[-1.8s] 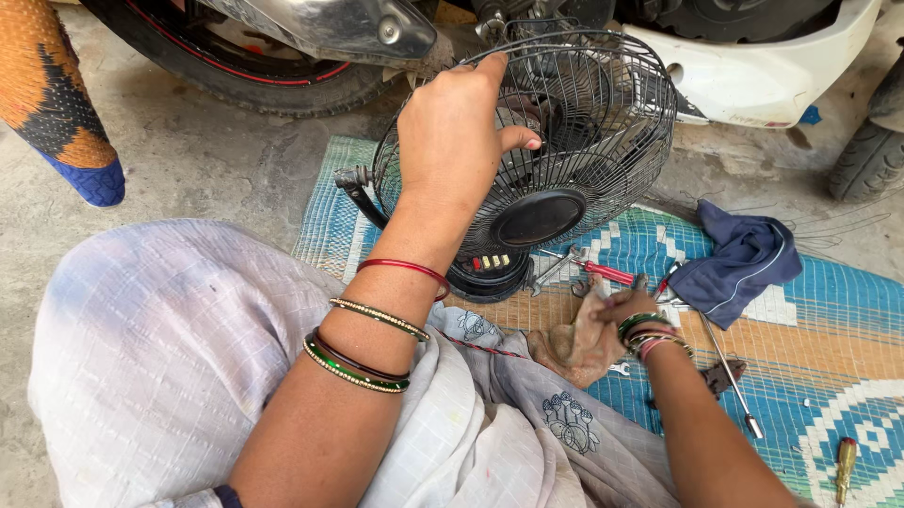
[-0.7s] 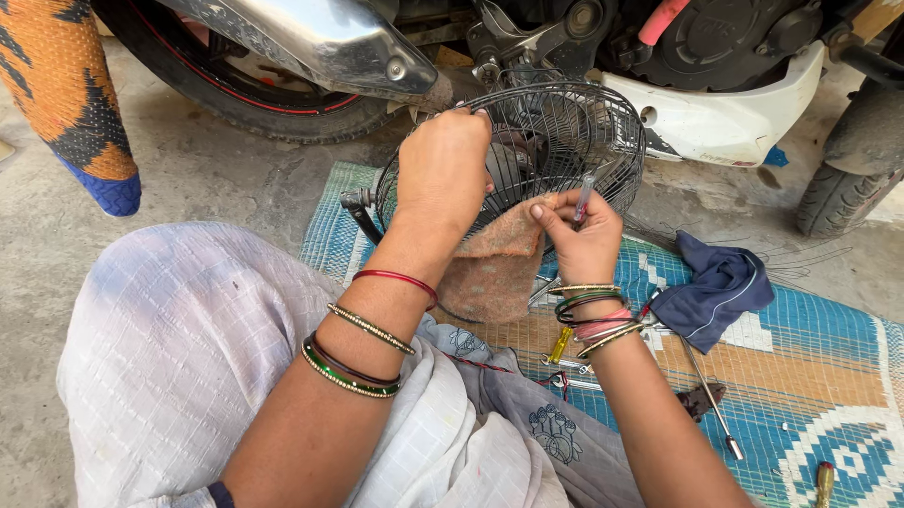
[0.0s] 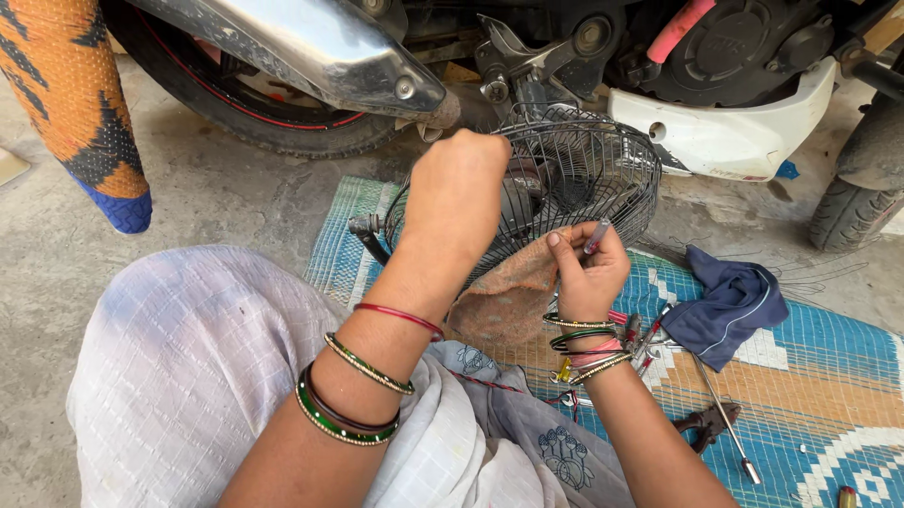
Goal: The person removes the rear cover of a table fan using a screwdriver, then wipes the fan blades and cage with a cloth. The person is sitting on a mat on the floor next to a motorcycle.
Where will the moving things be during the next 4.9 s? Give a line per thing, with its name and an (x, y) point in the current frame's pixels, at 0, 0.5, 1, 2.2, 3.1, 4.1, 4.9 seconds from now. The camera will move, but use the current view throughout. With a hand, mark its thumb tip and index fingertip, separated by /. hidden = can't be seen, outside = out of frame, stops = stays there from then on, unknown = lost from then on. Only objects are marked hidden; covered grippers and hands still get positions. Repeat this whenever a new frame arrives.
black table fan with wire cage: (534, 209) (547, 193) (530, 210) stops
brown cloth rag: (508, 296) (530, 302) (529, 349) (523, 286) (517, 257) (535, 245) (524, 266)
small screwdriver with clear and red handle: (595, 240) (589, 238) hidden (628, 188) (669, 205) (591, 219) (580, 199)
left hand: (481, 171)/(490, 166) (505, 196)/(492, 146) (553, 219)/(550, 205) (566, 243)/(555, 211) (559, 181)/(543, 175) (566, 145)/(560, 190) (573, 184)/(565, 164)
right hand: (554, 234)/(567, 238) (556, 230)/(569, 237) (549, 233)/(567, 241) (596, 196)/(594, 182) (635, 205)/(651, 194) (595, 218)/(593, 209) (596, 204)/(581, 228)

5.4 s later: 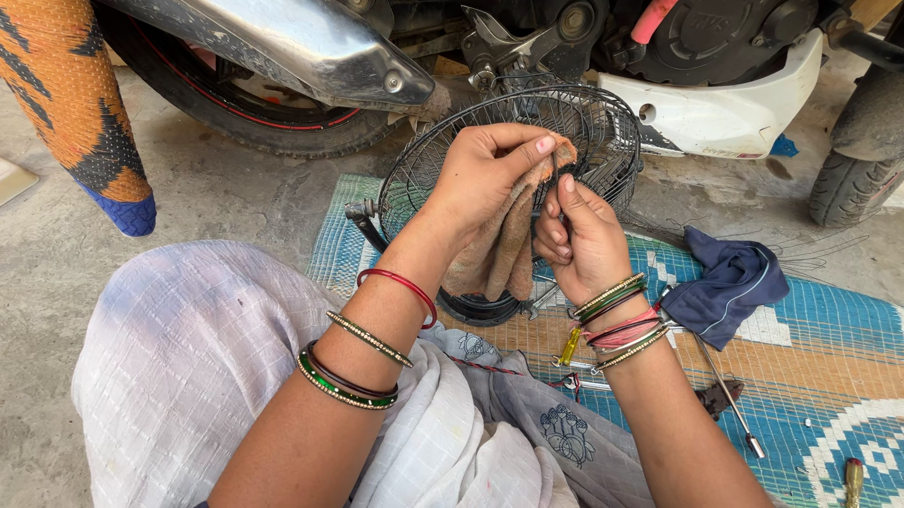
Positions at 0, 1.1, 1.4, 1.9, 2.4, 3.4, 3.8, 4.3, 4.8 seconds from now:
brown cloth rag: (504, 240) (502, 250) (501, 250) (501, 252) (507, 252) (576, 292) (540, 306) (521, 308) (514, 294)
left hand: (550, 141)/(564, 140) (558, 146)/(559, 142) (562, 148)/(564, 146) (564, 153)/(566, 147) (551, 145)/(561, 142) (551, 170)/(540, 173) (541, 154)/(538, 153) (539, 162)/(539, 161) (514, 178)/(540, 161)
right hand: (573, 176)/(559, 210) (560, 187)/(553, 191) (547, 176)/(547, 178) (551, 171)/(552, 167) (562, 168)/(544, 169) (561, 211)/(571, 213) (535, 229)/(538, 227) (520, 232)/(520, 228) (525, 231)/(528, 226)

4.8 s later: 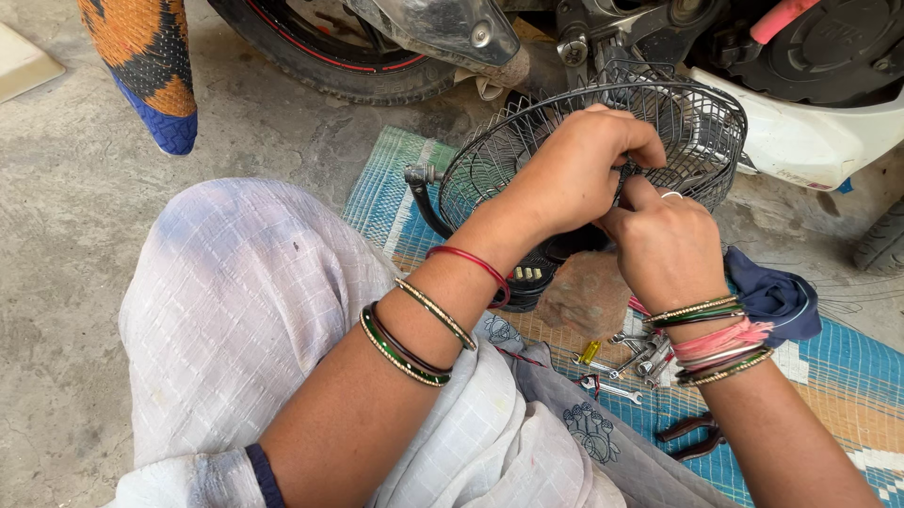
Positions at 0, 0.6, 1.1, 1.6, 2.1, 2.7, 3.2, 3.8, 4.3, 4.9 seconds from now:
black table fan with wire cage: (593, 183) (593, 183) (593, 183) (593, 183) (589, 160) (591, 154) stops
brown cloth rag: (582, 294) (601, 291) (579, 243) (584, 249) (556, 261) (569, 258) (538, 303) (538, 303) (538, 303) hidden
small screwdriver with clear and red handle: hidden (616, 223) (610, 221) (604, 208) (598, 196) (604, 205) (609, 213) (599, 205) (604, 200) (609, 195)
left hand: (619, 170)/(656, 157) (559, 335)/(604, 212) (546, 330)/(572, 248) (553, 328)/(557, 277) (547, 217)/(563, 190) (551, 243)/(565, 192) (535, 262)/(563, 188) (538, 264)/(561, 197) (535, 238)/(565, 183) (539, 247)/(565, 184)
right hand: (609, 229)/(612, 224) (621, 224)/(623, 218) (637, 224)/(623, 217) (625, 239)/(619, 237) (621, 215)/(610, 209) (666, 217)/(645, 206) (638, 223)/(623, 210) (619, 219)/(613, 216) (608, 211)/(603, 208) (631, 201)/(623, 199)

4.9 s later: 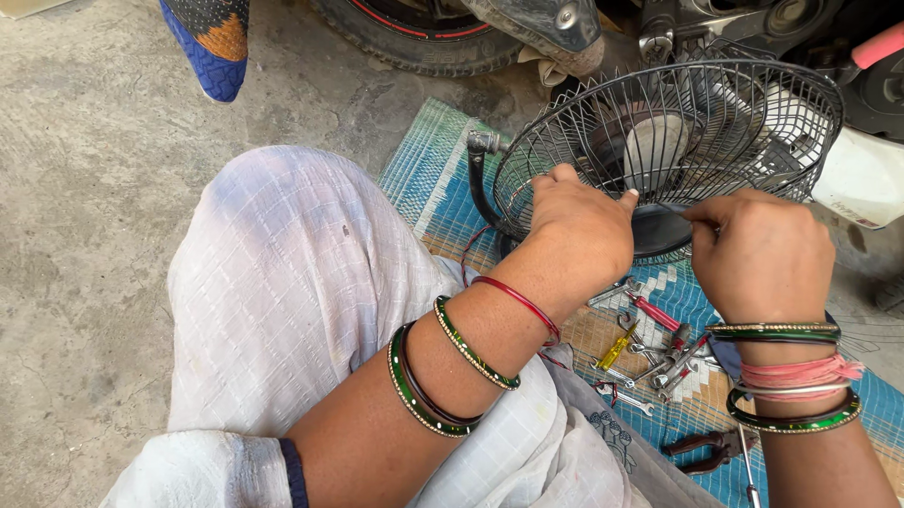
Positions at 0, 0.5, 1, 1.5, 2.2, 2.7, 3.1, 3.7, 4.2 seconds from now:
black table fan with wire cage: (661, 162) (664, 171) (656, 159) (662, 167) (665, 169) (661, 168) (670, 170) (681, 169) (692, 172)
brown cloth rag: hidden hidden hidden hidden hidden hidden hidden (557, 323) (697, 318)
small screwdriver with clear and red handle: (678, 212) (666, 214) (664, 216) (677, 216) (665, 214) (743, 221) hidden hidden hidden
left hand: (594, 256)/(630, 192) (582, 288)/(629, 207) (608, 270)/(621, 188) (599, 265)/(613, 207) (595, 278)/(616, 206) (599, 270)/(610, 216) (599, 298)/(617, 216) (606, 305)/(611, 227) (633, 304)/(615, 245)
right hand: (703, 221)/(693, 218) (699, 224)/(684, 220) (677, 232)/(675, 220) (705, 232)/(696, 219) (688, 225)/(676, 215) (753, 225)/(755, 208) (743, 278)/(735, 270) (575, 350)/(567, 324) (755, 304)/(744, 271)

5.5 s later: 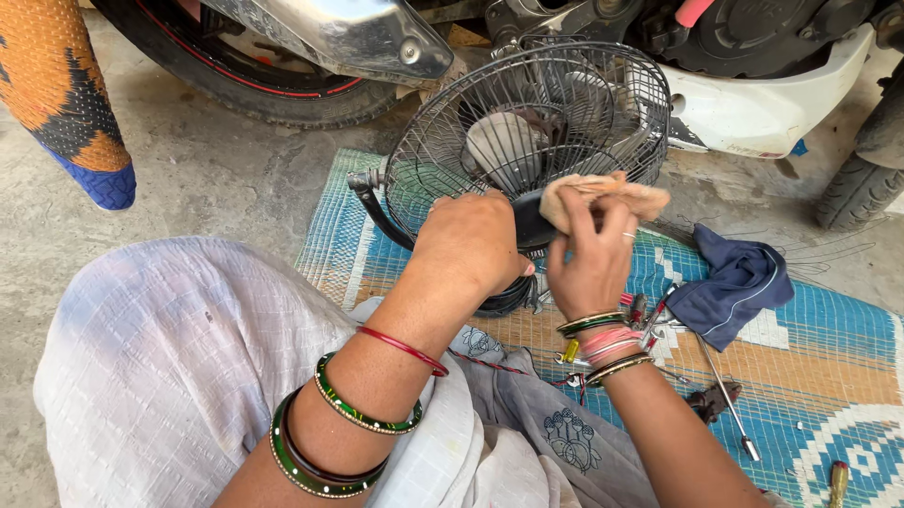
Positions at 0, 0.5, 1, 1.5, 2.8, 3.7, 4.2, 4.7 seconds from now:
black table fan with wire cage: (528, 158) (526, 161) (528, 155) (531, 157) (539, 164) (541, 159) (547, 171) (544, 177)
brown cloth rag: (600, 198) (586, 208) (579, 211) (551, 250) (543, 292) (556, 282) (561, 277) (548, 288)
left hand: (531, 274)/(492, 221) (507, 257)/(483, 202) (549, 208)/(500, 226) (568, 205)/(539, 251) (582, 222)/(519, 236) (581, 232)/(503, 234) (584, 237)/(526, 244) (584, 242)/(526, 260)
right hand: (568, 237)/(575, 195) (560, 243)/(583, 200) (539, 247)/(557, 221) (493, 274)/(486, 255) (547, 283)/(542, 277) (494, 306)/(502, 282) (500, 307)/(505, 295) (512, 313)/(506, 282)

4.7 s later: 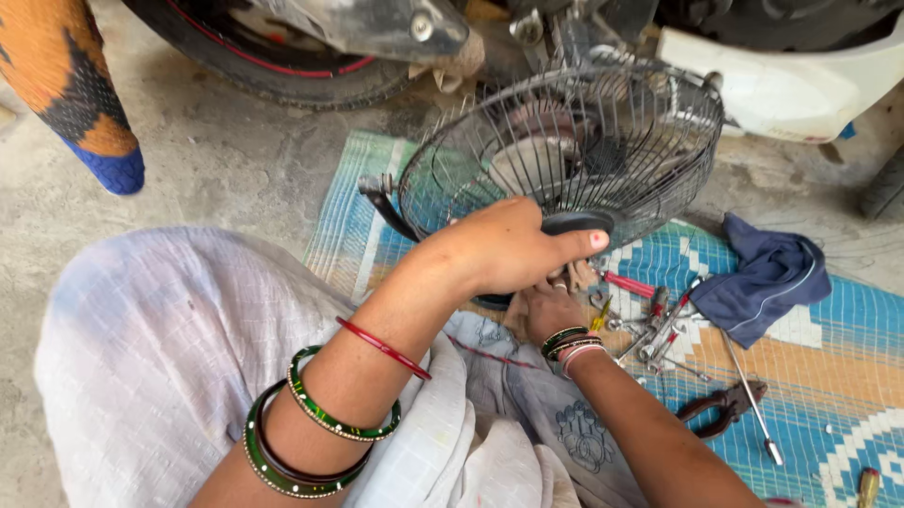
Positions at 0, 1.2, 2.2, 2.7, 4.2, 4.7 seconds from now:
black table fan with wire cage: (559, 169) (546, 179) (547, 183) (554, 185) (552, 172) (553, 171)
brown cloth rag: (565, 282) (560, 282) (571, 286) (572, 290) (524, 313) hidden
left hand: (602, 244)/(538, 259) (591, 256)/(519, 274) (594, 261)/(518, 263) (599, 262)/(523, 263) (592, 262)/(519, 259) (592, 260)/(528, 249)
right hand: (526, 308)/(520, 276) (523, 314)/(519, 279) (518, 303)/(515, 293) (514, 308)/(507, 296) (536, 293)/(543, 277) (490, 314)/(482, 299)

